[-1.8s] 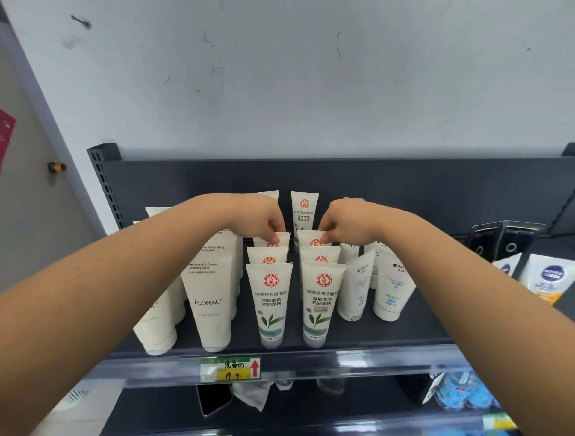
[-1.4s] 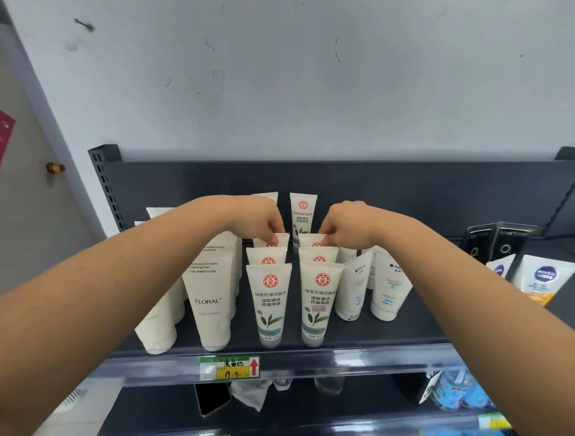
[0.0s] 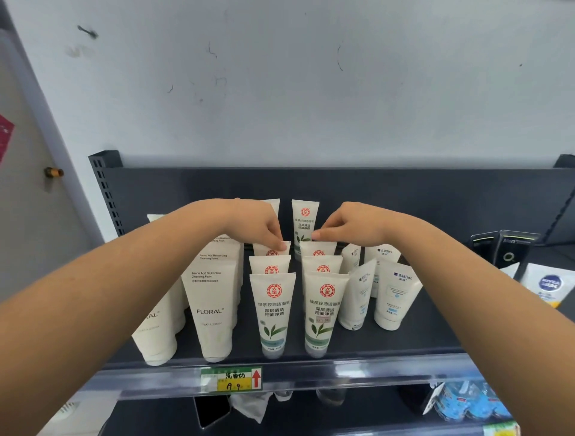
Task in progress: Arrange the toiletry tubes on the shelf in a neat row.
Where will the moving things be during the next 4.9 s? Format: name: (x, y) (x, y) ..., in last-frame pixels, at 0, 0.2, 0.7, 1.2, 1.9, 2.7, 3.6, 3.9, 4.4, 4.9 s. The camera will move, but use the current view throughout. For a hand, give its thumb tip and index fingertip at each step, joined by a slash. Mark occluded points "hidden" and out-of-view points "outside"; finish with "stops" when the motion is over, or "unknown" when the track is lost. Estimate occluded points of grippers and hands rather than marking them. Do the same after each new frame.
white green-tea cleanser tube with red logo: (272, 206) (272, 206) (269, 212) (274, 221) (274, 234) stops
white green-tea cleanser tube with red logo: (305, 223) (305, 223) (303, 224) (310, 230) (314, 235) stops
left hand: (287, 243)/(278, 247) (280, 206)/(279, 204) (255, 203)/(265, 203) (271, 217)/(276, 216) (270, 229)/(277, 231) stops
right hand: (311, 233)/(320, 245) (315, 211)/(317, 211) (312, 212)/(310, 207) (316, 218)/(316, 218) (319, 229)/(316, 229) (319, 230)/(315, 231) (318, 233)/(315, 234) stops

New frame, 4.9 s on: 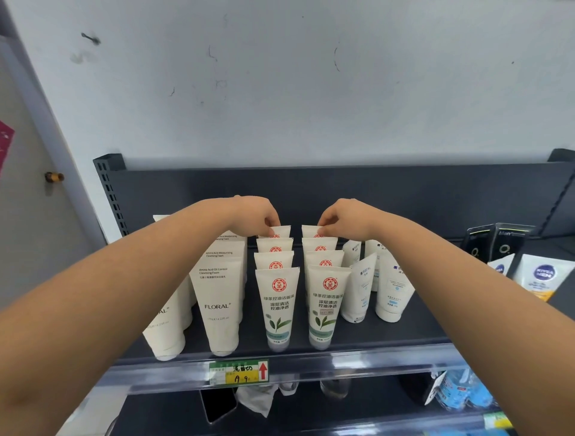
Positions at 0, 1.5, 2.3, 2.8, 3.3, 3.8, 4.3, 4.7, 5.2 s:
white tube with blue lettering: (358, 289) (358, 289) (374, 301) (379, 307) stops
white tube with blue lettering: (394, 289) (394, 289) (412, 296) (431, 302) (429, 307) stops
white tube with blue lettering: (351, 253) (351, 253) (351, 253) (351, 253) (351, 253) (351, 253) (345, 257) (344, 258) (359, 262)
white tube with blue lettering: (374, 251) (374, 251) (374, 251) (374, 251) (374, 251) (374, 251) (376, 258) (375, 257) (400, 264)
left hand: (274, 231)/(278, 231) (367, 240)/(370, 239) (371, 272)/(371, 266) (375, 275)/(378, 272) (375, 276)/(378, 275) (391, 287)/(381, 275) (366, 240)/(354, 227) (355, 243)/(346, 238) (366, 251)/(367, 248)
right hand: (317, 231)/(316, 232) (393, 251)/(386, 243) (419, 273)/(399, 262) (437, 278)/(417, 272) (436, 280)/(417, 274) (436, 283)/(419, 276) (406, 240)/(395, 234) (398, 239)/(390, 240) (425, 247)/(417, 253)

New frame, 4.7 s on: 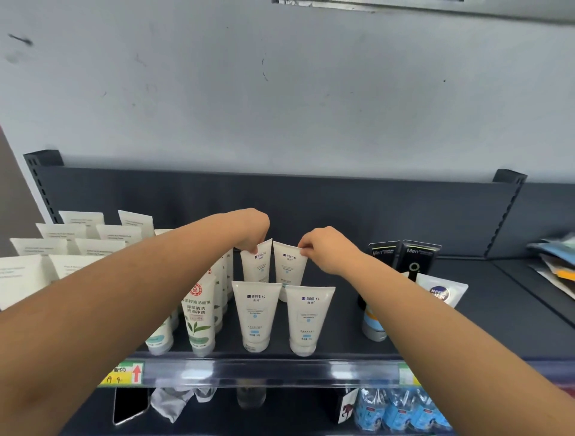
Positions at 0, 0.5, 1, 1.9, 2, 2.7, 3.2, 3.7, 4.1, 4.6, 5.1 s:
white tube with blue lettering: (289, 267) (305, 276) stops
white and orange Nivea tube: (374, 321) (374, 321) (374, 321) (374, 321) (374, 321) (374, 321) (374, 321) (374, 321) (374, 321) (382, 304) (382, 305)
white and orange Nivea tube: (443, 293) (443, 293) (443, 293) (443, 293) (443, 293) (443, 293) (443, 293) (443, 293) (443, 293) (432, 308) (432, 308)
left hand: (257, 250)/(252, 246) (260, 259)/(266, 256) (258, 265)/(264, 265) (256, 265)/(260, 267) (256, 266)/(260, 267) (257, 266)/(263, 265) (271, 256)/(274, 252) (310, 256)/(323, 241) (365, 272)/(376, 255) (388, 284)/(387, 274) (376, 292)/(384, 269)
right hand: (303, 249)/(300, 250) (321, 260)/(315, 265) (325, 266)/(319, 267) (324, 267)/(317, 274) (325, 268)/(320, 276) (323, 268)/(315, 273) (328, 262)/(323, 258) (355, 261)/(349, 247) (392, 273)/(381, 258) (445, 283)/(424, 269) (451, 291)/(445, 276)

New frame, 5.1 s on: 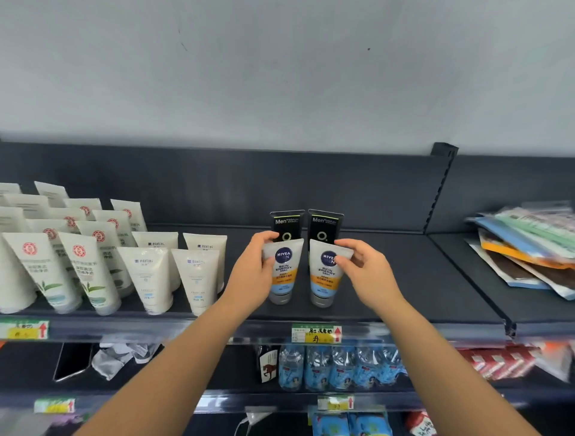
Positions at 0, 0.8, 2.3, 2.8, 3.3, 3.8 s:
white and orange Nivea tube: (283, 271) (283, 278) (285, 285) stops
white and orange Nivea tube: (326, 273) (332, 282) (337, 287) stops
black men's face wash tube: (287, 231) (287, 231) (287, 231) (288, 238) (288, 243) (287, 243)
black men's face wash tube: (323, 230) (323, 230) (323, 230) (321, 237) (334, 243) (338, 244)
left hand: (269, 258)/(277, 237) (271, 263)/(278, 252) (274, 246)/(277, 229) (282, 222)/(288, 218) (283, 228)/(290, 227) (283, 228)/(289, 228)
right hand: (339, 257)/(335, 243) (346, 264)/(339, 257) (352, 260)/(342, 256) (332, 222)/(326, 219) (346, 230)/(338, 226) (349, 233)/(341, 231)

